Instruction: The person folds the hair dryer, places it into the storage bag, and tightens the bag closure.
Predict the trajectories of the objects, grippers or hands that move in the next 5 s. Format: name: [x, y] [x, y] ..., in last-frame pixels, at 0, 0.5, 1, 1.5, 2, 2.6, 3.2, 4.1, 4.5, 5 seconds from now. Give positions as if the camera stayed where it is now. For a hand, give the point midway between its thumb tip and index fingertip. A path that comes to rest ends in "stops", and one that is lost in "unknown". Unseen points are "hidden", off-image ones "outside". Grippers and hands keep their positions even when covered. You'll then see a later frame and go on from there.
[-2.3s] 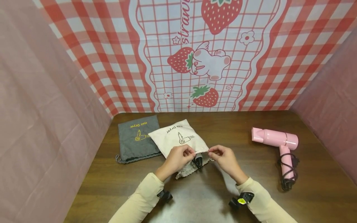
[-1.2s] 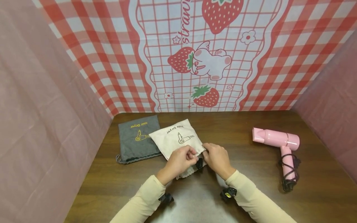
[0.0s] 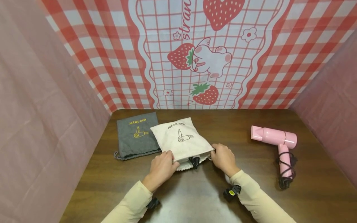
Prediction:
cream drawstring bag with hair dryer inside: [182, 141] [181, 142] [180, 140] [186, 139] [188, 142] [188, 143] [192, 148] [195, 154] [198, 151] [198, 151]
left hand: [178, 161] [177, 164] [175, 156] [171, 144] [168, 132] [169, 129] [166, 143] [151, 154] [152, 144] [156, 132]
right hand: [215, 149] [209, 152] [211, 150] [211, 134] [216, 129] [216, 131] [225, 141] [260, 163] [265, 146] [259, 134]

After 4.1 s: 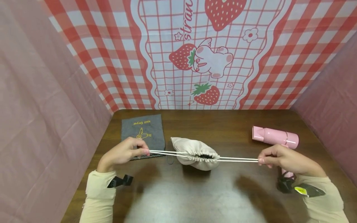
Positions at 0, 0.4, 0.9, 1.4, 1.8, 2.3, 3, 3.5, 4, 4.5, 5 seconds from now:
cream drawstring bag with hair dryer inside: [196, 154] [200, 151] [200, 151] [198, 155] [197, 158] [195, 148] [214, 140] [216, 142] [218, 128] stops
left hand: [153, 154] [154, 144] [158, 132] [150, 146] [153, 150] [162, 147] [198, 132] [199, 132] [195, 123] [203, 132] [204, 137]
right hand: [261, 163] [267, 146] [261, 135] [266, 152] [260, 157] [252, 156] [271, 153] [251, 166] [248, 141] [245, 122] [242, 124]

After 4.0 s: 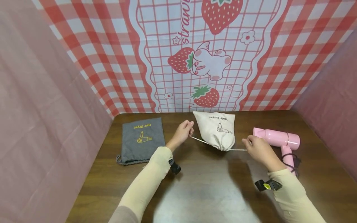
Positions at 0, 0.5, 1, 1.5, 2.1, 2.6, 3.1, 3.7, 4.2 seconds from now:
left hand: [195, 126] [203, 134] [204, 139] [203, 135] [218, 124] [231, 124] [245, 125] [250, 132] [251, 134]
right hand: [248, 143] [245, 124] [242, 126] [242, 126] [261, 126] [273, 132] [287, 137] [290, 152] [286, 155]

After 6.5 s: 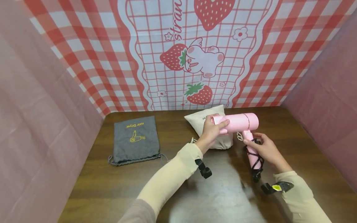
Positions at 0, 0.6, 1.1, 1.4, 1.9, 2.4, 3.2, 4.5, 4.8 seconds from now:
pink folding hair dryer: [242, 127] [225, 125] [211, 125] [206, 127] [199, 132] [194, 136] [191, 142] [183, 151] [182, 154]
left hand: [226, 118] [210, 119] [195, 121] [190, 125] [185, 132] [179, 137] [178, 142] [185, 137] [187, 139]
right hand: [251, 137] [237, 144] [225, 144] [221, 145] [218, 148] [212, 150] [210, 155] [207, 161] [207, 164]

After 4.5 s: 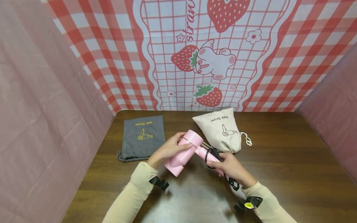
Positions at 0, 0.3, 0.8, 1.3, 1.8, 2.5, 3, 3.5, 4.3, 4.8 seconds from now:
pink folding hair dryer: [190, 152] [189, 155] [192, 155] [192, 156] [192, 158] [192, 158] [194, 158] [195, 159] [199, 161] [199, 159]
right hand: [214, 164] [214, 166] [213, 171] [212, 169] [212, 169] [210, 166] [208, 160] [208, 159] stops

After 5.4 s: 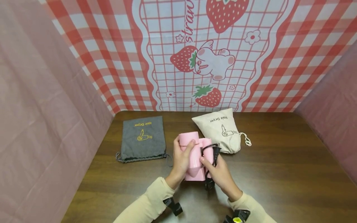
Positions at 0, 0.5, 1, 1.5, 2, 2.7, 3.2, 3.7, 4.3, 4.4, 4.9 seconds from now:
pink folding hair dryer: [196, 156] [197, 158] [202, 159] [206, 157] [211, 151] [213, 152] [212, 152] [211, 155] [205, 161] [203, 162] [199, 166]
gray drawstring bag: [143, 139] [143, 139] [143, 139] [143, 139] [143, 139] [144, 138] [143, 138] [145, 139] [155, 145] [156, 145] [163, 149]
left hand: [191, 137] [192, 140] [189, 142] [169, 141] [155, 146] [153, 155] [154, 154] [158, 147] [172, 143] [174, 143] [183, 140]
right hand: [206, 155] [208, 158] [213, 158] [218, 157] [223, 153] [224, 153] [224, 154] [222, 156] [216, 159] [214, 159] [210, 162]

